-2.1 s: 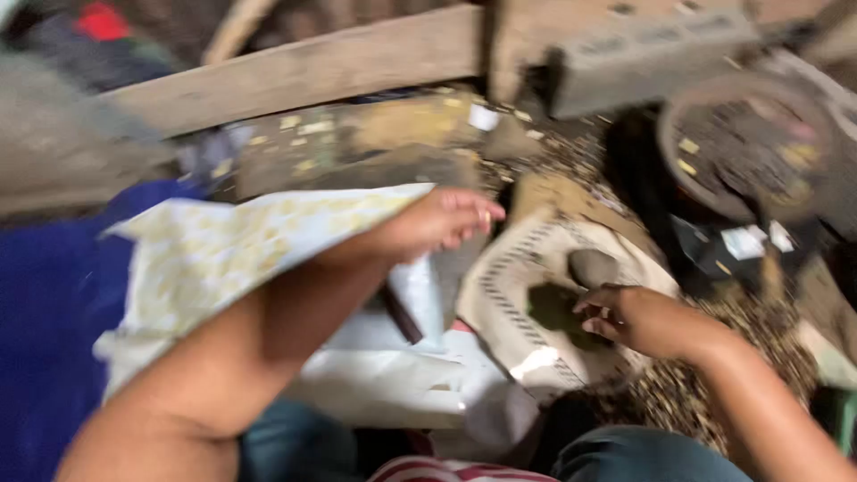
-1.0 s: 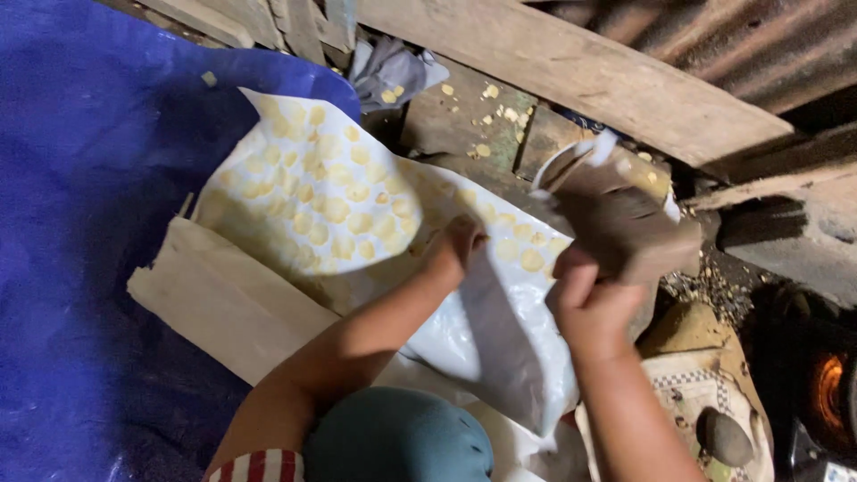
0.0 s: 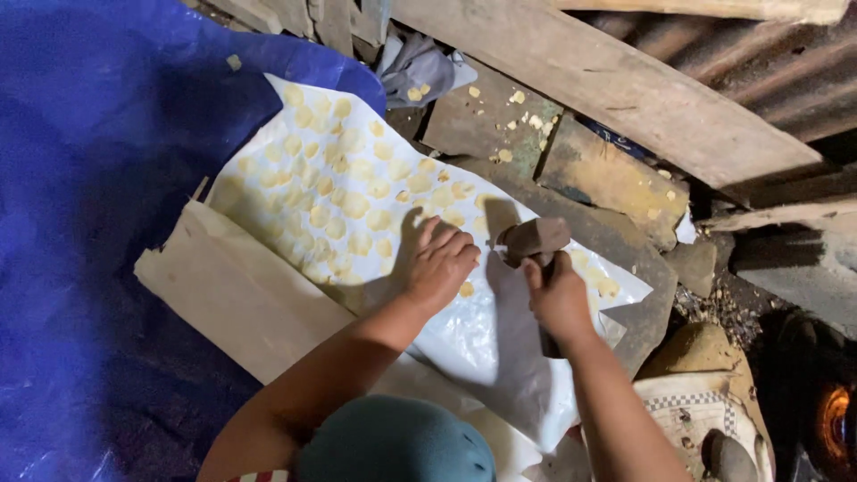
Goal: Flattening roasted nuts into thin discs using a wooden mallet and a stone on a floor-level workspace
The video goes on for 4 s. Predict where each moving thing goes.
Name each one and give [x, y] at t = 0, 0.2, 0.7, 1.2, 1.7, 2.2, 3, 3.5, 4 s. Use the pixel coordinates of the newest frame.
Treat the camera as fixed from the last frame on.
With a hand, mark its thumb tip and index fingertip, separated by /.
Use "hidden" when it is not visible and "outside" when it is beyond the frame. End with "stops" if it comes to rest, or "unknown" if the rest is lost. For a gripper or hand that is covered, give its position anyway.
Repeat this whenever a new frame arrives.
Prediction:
wooden-handled mallet: [538, 249] [597, 245] [543, 248] [588, 233] [516, 234] [594, 259] [509, 299] [500, 260] [496, 243]
left hand: [477, 260]/[472, 254] [498, 250]/[483, 252] [454, 246]/[454, 234] [477, 247]/[468, 241] [448, 251]/[448, 243] [487, 275]/[477, 274] [445, 253]/[451, 244] [452, 247]/[451, 215] [436, 240]/[438, 209]
right hand: [526, 263]/[544, 273] [577, 266]/[596, 287] [528, 266]/[554, 270] [560, 255]/[581, 264] [507, 257]/[530, 255] [575, 289]/[585, 299] [503, 318]/[528, 322] [493, 280]/[517, 274] [487, 267]/[515, 264]

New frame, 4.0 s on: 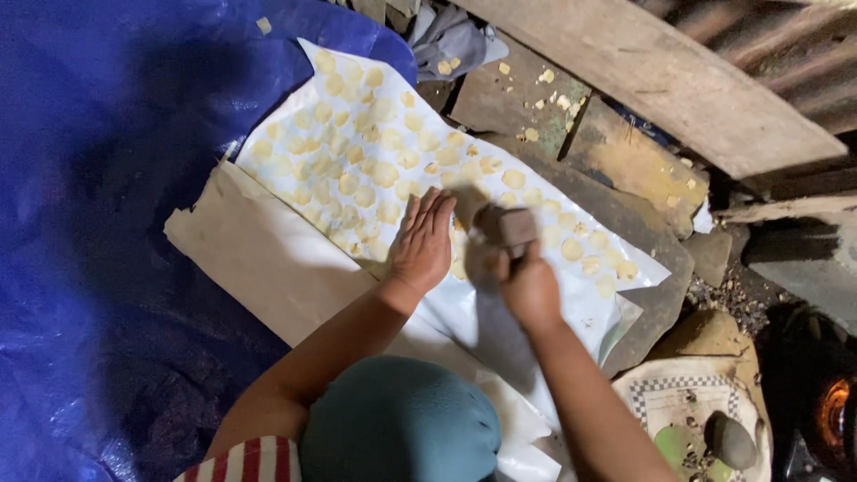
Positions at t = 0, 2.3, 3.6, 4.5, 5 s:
wooden-handled mallet: [509, 233] [600, 322] stops
round grey stone: [730, 439] [730, 439] [730, 439] [744, 466] outside
apple-print cloth: [686, 426] [686, 426] [686, 426] [674, 470] outside
right hand: [499, 257]/[526, 255] outside outside outside/[776, 459] outside

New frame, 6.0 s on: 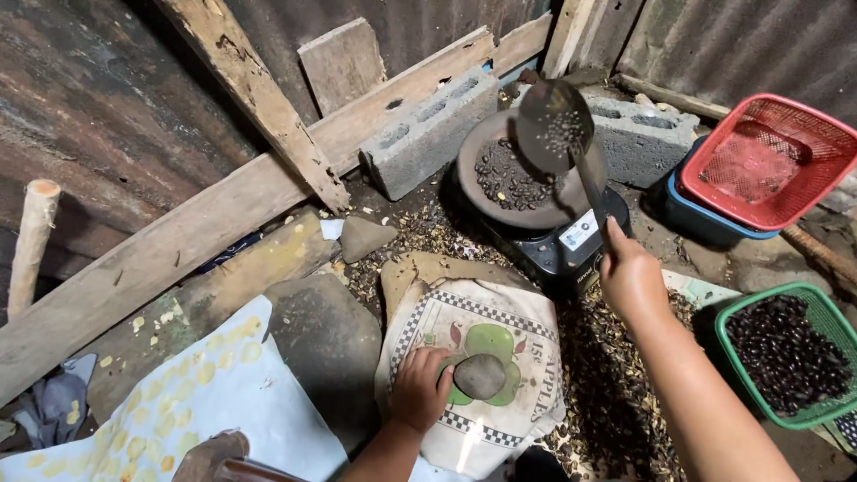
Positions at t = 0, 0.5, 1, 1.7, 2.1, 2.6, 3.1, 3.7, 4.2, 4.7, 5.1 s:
round grey stone: [479, 376] [479, 376] [479, 376] [479, 376] [479, 376] [479, 376] [479, 376] [470, 370] [453, 349] [465, 344] [466, 331]
perforated metal ladle: [560, 137] [544, 157] [540, 169] [525, 173] [524, 177] [517, 183] [501, 188] [510, 171] stops
left hand: [449, 370]/[450, 354] [449, 369]/[448, 355] [448, 367]/[448, 352] [449, 365]/[452, 350] [447, 317]/[437, 287] [466, 347]/[429, 308] [459, 347]/[455, 330] [454, 351]/[448, 343] [434, 358]/[429, 338] [447, 354]/[440, 345] [419, 359]/[420, 344]
right hand: [613, 256]/[613, 221] [602, 265]/[598, 239] [610, 260]/[596, 247] [608, 268]/[594, 252] [619, 271]/[605, 254] [632, 295]/[617, 270] [627, 301]/[612, 275] [470, 387]/[455, 352] [455, 368]/[455, 333] [465, 363]/[468, 332] [465, 347]/[469, 317]

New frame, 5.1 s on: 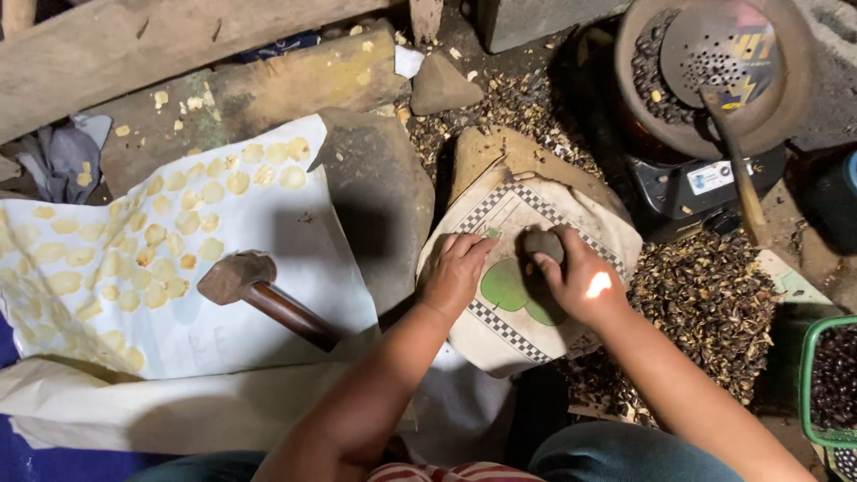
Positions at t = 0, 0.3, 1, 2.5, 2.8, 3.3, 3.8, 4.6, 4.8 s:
round grey stone: [541, 246] [527, 254] [528, 241] [513, 239] [523, 232] [498, 240] [515, 224] [587, 242] [587, 242]
left hand: [486, 258]/[493, 244] [500, 258]/[496, 250] [486, 256]/[490, 249] [488, 255]/[489, 244] [480, 253]/[489, 243] [482, 252]/[480, 216] [510, 275]/[496, 231] [492, 245]/[494, 238] [500, 285]/[503, 274]
right hand: [542, 262]/[554, 233] [530, 274]/[539, 243] [530, 251]/[540, 230] [522, 260]/[525, 227] [527, 247]/[538, 223] [507, 257]/[511, 225] [519, 244]/[530, 220] [537, 281]/[541, 271] [517, 261]/[518, 251]

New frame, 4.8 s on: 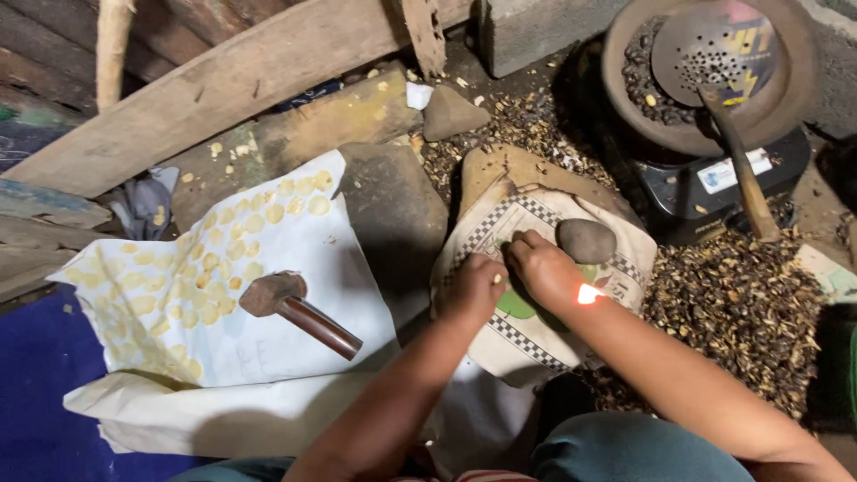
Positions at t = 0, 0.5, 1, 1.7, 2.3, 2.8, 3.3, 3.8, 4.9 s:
wooden-handled mallet: [295, 309] [295, 309] [295, 309] [311, 214] [323, 221] [345, 208] [300, 225] [248, 226] [234, 242]
handful of shelled nuts: [498, 278] [485, 271] [173, 305] [256, 268] [305, 246] hidden hidden hidden hidden
left hand: [500, 287]/[502, 276] [482, 254]/[495, 248] [160, 287]/[174, 261] [332, 241]/[327, 234] [303, 256]/[300, 250] [299, 253]/[290, 245] [271, 270]/[258, 264] [273, 253]/[269, 249] [256, 261]/[227, 244]
right hand: [514, 262]/[514, 252] [535, 253]/[534, 237] [323, 348]/[327, 317] [318, 242]/[328, 247] [339, 241]/[349, 240] [333, 252]/[356, 239] [300, 250]/[328, 235] [253, 260]/[261, 255] [241, 264]/[270, 256]

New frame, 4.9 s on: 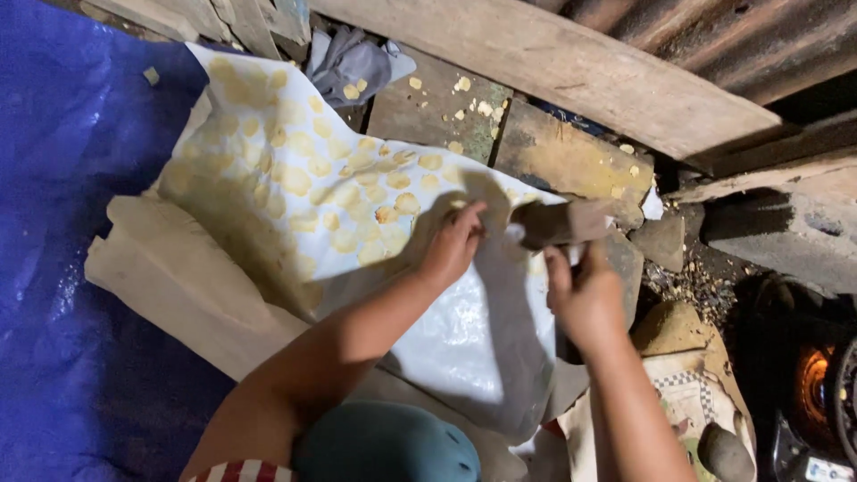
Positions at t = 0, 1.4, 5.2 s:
wooden-handled mallet: [560, 234] [503, 244] [543, 321]
left hand: [483, 235]/[484, 204] [449, 261]/[437, 218] unknown
right hand: [546, 256]/[564, 269] [492, 266]/[514, 271] outside

